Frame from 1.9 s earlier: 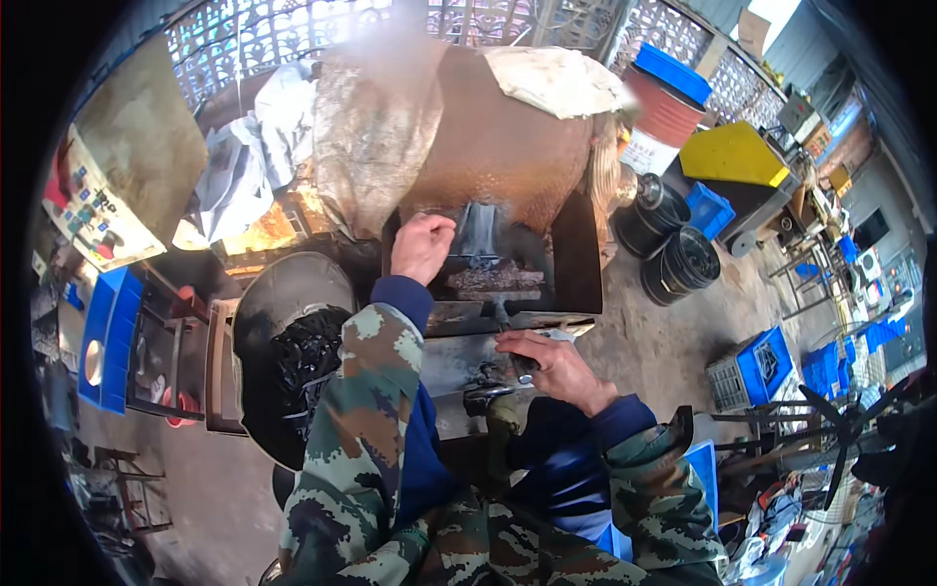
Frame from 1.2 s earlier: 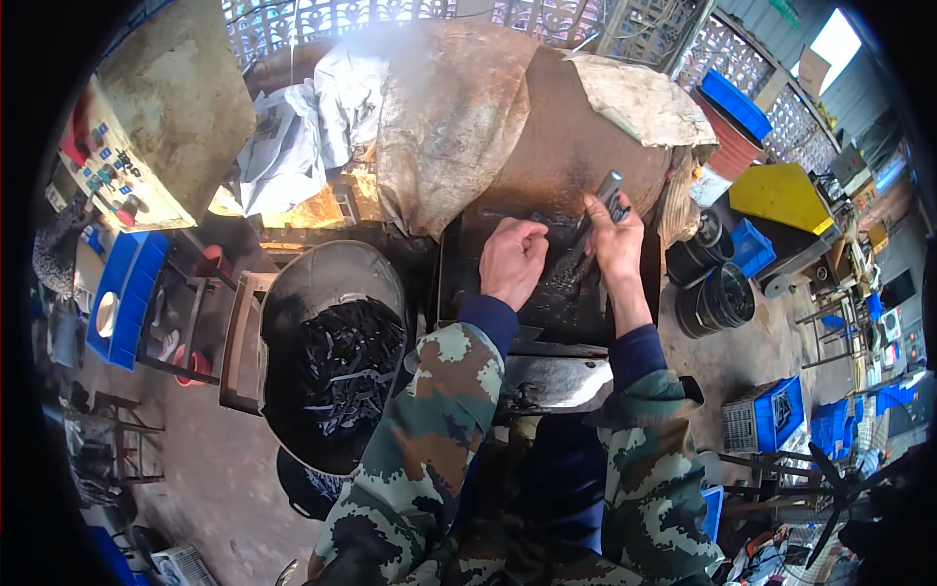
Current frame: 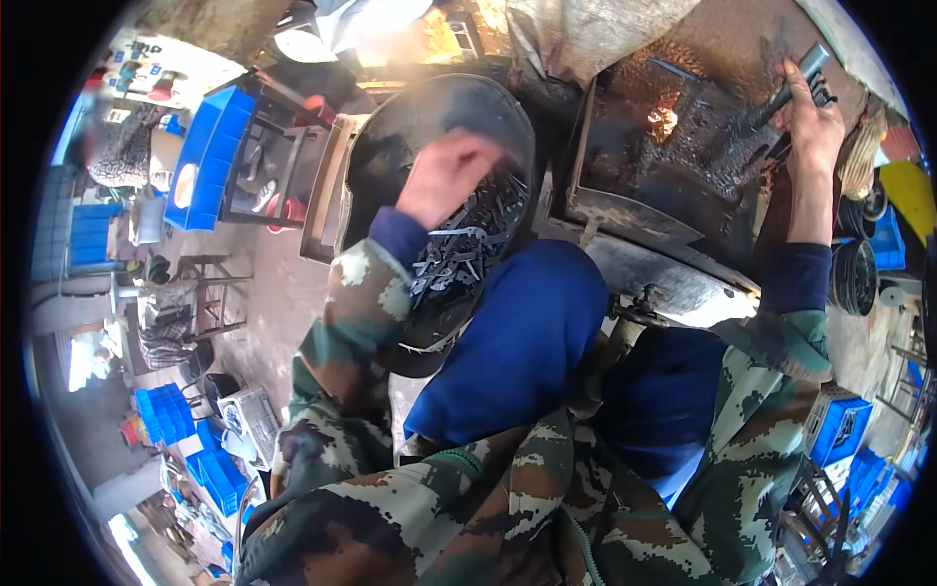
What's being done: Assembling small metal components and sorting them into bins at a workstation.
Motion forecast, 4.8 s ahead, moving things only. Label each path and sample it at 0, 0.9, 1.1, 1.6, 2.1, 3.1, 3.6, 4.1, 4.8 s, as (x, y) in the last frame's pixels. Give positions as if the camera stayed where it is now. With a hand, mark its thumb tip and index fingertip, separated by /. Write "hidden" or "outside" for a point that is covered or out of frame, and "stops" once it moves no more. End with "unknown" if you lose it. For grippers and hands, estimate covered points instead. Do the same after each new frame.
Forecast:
bundle of dark metal plier halves: (798, 125) (803, 132) (802, 130) (807, 134) (799, 123) (793, 93) (792, 92) (792, 92) (801, 97)
few dark metal plier blanks: hidden hidden (436, 256) (434, 221) (522, 140) (692, 67) (694, 64) (691, 67) (695, 58)
left hand: (486, 157)/(494, 152) (432, 258)/(424, 246) (442, 267)/(435, 256) (432, 238)/(442, 231) (522, 166)/(540, 154) (694, 89)/(697, 100) (692, 89)/(702, 98) (693, 91)/(700, 101) (697, 85)/(705, 97)

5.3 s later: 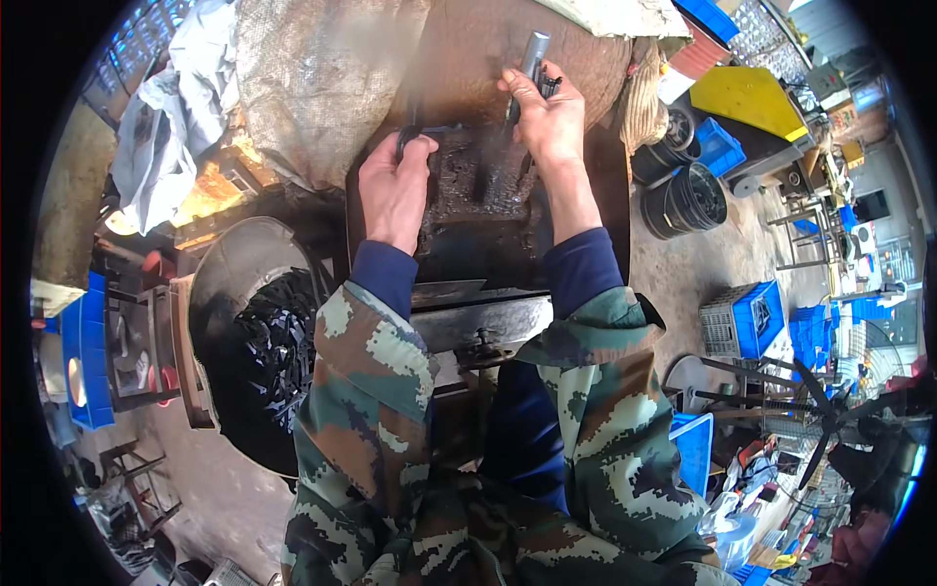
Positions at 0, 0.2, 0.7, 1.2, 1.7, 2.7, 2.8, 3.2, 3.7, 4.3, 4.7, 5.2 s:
hinged metal grinding jig with lever handle: (499, 158) (499, 159) (499, 163) (522, 248) (507, 281) (510, 285) (510, 285) (510, 285) (510, 285) (510, 287) (506, 266) (511, 192)
bundle of dark metal plier halves: (545, 91) (543, 90) (539, 87) (574, 224) (526, 348) (566, 253) (584, 253) (604, 281) (597, 288) (538, 358) (557, 325) (560, 163)
few dark metal plier blanks: (410, 129) (409, 128) (409, 124) (431, 131) (454, 184) (473, 166) (466, 162) (466, 200) (461, 189) (423, 156) (432, 131) (437, 129)
single steel plier half: hidden hidden hidden hidden (483, 213) (528, 201) (551, 207) (595, 233) hidden hidden hidden hidden
left hand: (423, 140)/(435, 146) (423, 143)/(432, 147) (420, 146)/(429, 150) (439, 152)/(441, 158) (452, 191)/(441, 188) (483, 187)/(483, 205) (457, 179)/(460, 197) (452, 211)/(457, 204) (449, 200)/(444, 193) (419, 171)/(419, 169) (422, 152)/(426, 149) (432, 152)/(438, 148)
right hand: (508, 72)/(515, 65) (506, 71)/(513, 65) (505, 70)/(514, 66) (524, 216)/(525, 199) (539, 356)/(512, 340) (561, 190)/(551, 198) (591, 193)/(570, 199) (636, 217)/(611, 220) (576, 241)/(580, 244) (541, 362)/(516, 339) (520, 339)/(518, 304) (520, 116)/(529, 119)

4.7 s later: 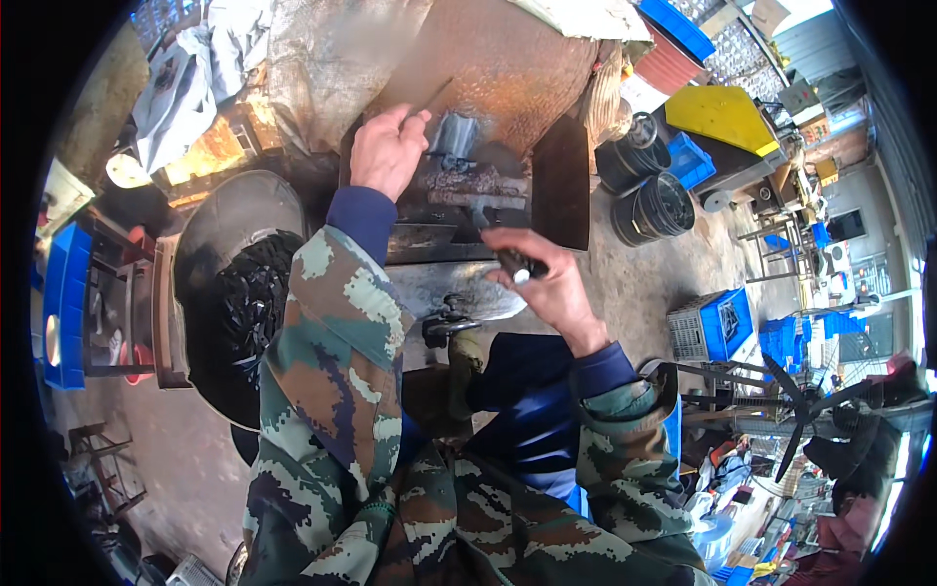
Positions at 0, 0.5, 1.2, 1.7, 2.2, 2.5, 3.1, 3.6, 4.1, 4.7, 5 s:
hinged metal grinding jig with lever handle: (480, 209) (489, 155) (493, 142) (478, 137) (474, 140) (476, 140) (474, 140) (474, 140) (479, 148) (484, 148) (481, 139)
bundle of dark metal plier halves: (524, 267) (531, 133) (534, 105) (534, 102) (528, 106) (530, 105) (528, 108) (518, 115) (515, 102) stops
few dark metal plier blanks: (427, 103) (432, 100) (455, 102) (284, 187) (250, 328) (248, 333) (229, 308) (282, 233) (361, 158) (448, 54) (419, 79)
left hand: (417, 117)/(420, 119) (426, 117)/(430, 117) (449, 115)/(446, 121) (291, 195)/(298, 193) (260, 334)/(248, 324) (256, 340)/(249, 330) (242, 315)/(239, 315) (295, 252)/(294, 235) (346, 169)/(366, 175) (444, 70)/(446, 87) (421, 100)/(426, 108)
right hand: (490, 280)/(489, 246) (500, 93)/(507, 98) (509, 65)/(518, 63) (513, 64)/(513, 65) (508, 63)/(506, 66) (510, 64)/(510, 61) (508, 63)/(508, 62) (502, 62)/(504, 60) stops

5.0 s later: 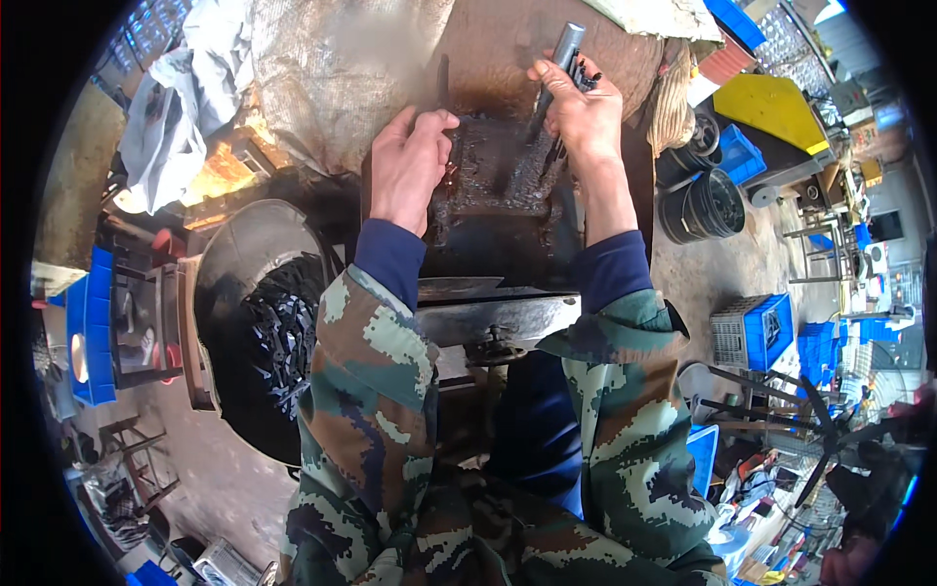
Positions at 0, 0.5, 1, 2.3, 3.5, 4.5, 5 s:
hinged metal grinding jig with lever handle: (524, 158) (518, 158) hidden (534, 242) (523, 281) stops
bundle of dark metal plier halves: (565, 120) (568, 130) hidden (569, 309) (582, 262) (617, 279) (630, 309)
few dark metal plier blanks: (442, 91) (416, 88) (422, 85) (459, 109) (519, 170) (488, 199) (449, 165)
single steel plier half: hidden hidden hidden hidden (560, 181) (633, 224) hidden
left hand: (446, 118)/(454, 128) (425, 107)/(437, 114) (432, 105)/(444, 113) (468, 132)/(470, 135) (529, 195)/(531, 207) (469, 206)/(478, 197) (446, 177)/(441, 171)

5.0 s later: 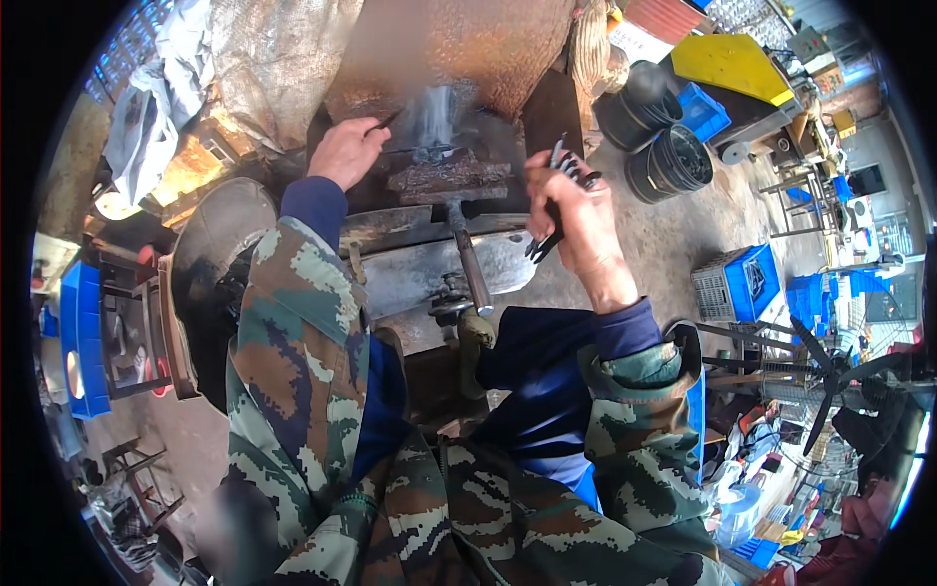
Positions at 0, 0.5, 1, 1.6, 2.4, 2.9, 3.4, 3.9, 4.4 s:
hinged metal grinding jig with lever handle: (454, 209) (458, 201) (465, 164) (488, 52) (470, 105) (453, 109) stops
bundle of dark metal plier halves: (556, 212) (494, 275) (524, 137) (507, 68) (496, 67) stops
few dark metal plier blanks: (385, 123) (372, 116) (392, 96) (427, 64) (344, 89) (233, 323) (251, 338) stops
left hand: (381, 132)/(379, 131) (367, 131)/(368, 135) (400, 80)/(401, 85) (422, 81)/(424, 91) (344, 111)/(348, 122) (240, 326)/(234, 326) (259, 345)/(246, 339) (256, 351)/(245, 345) (252, 352)/(241, 346)
right hand: (538, 174)/(534, 170) (493, 290)/(466, 256) (474, 123)/(482, 113) (474, 22)/(503, 19) (469, 20)/(473, 24) (476, 16)/(473, 11) stops

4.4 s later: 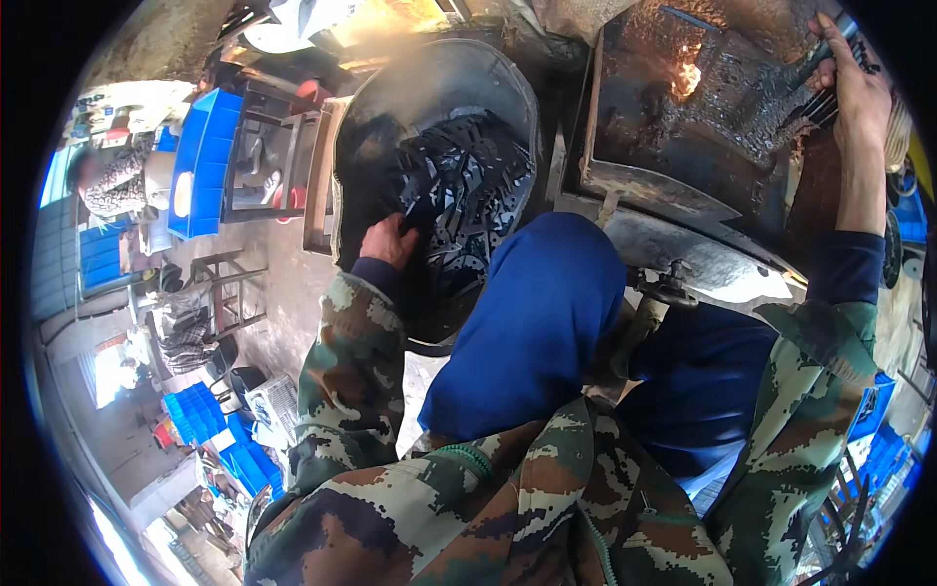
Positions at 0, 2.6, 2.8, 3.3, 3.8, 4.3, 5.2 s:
few dark metal plier blanks: (416, 217) (304, 344) (309, 311) (423, 195) (432, 204) (435, 205) (692, 30)
left hand: (416, 233)/(404, 221) (317, 347)/(323, 337) (325, 324)/(339, 310) (427, 225)/(444, 213) (444, 206)/(459, 212) (444, 207)/(452, 213) (686, 78)/(685, 84)
right hand: (830, 29)/(821, 16) (836, 38)/(839, 42) (825, 29)/(820, 30) (824, 27)/(820, 27) (821, 23)/(818, 24) (821, 23)/(821, 25) (812, 18)/(810, 22)

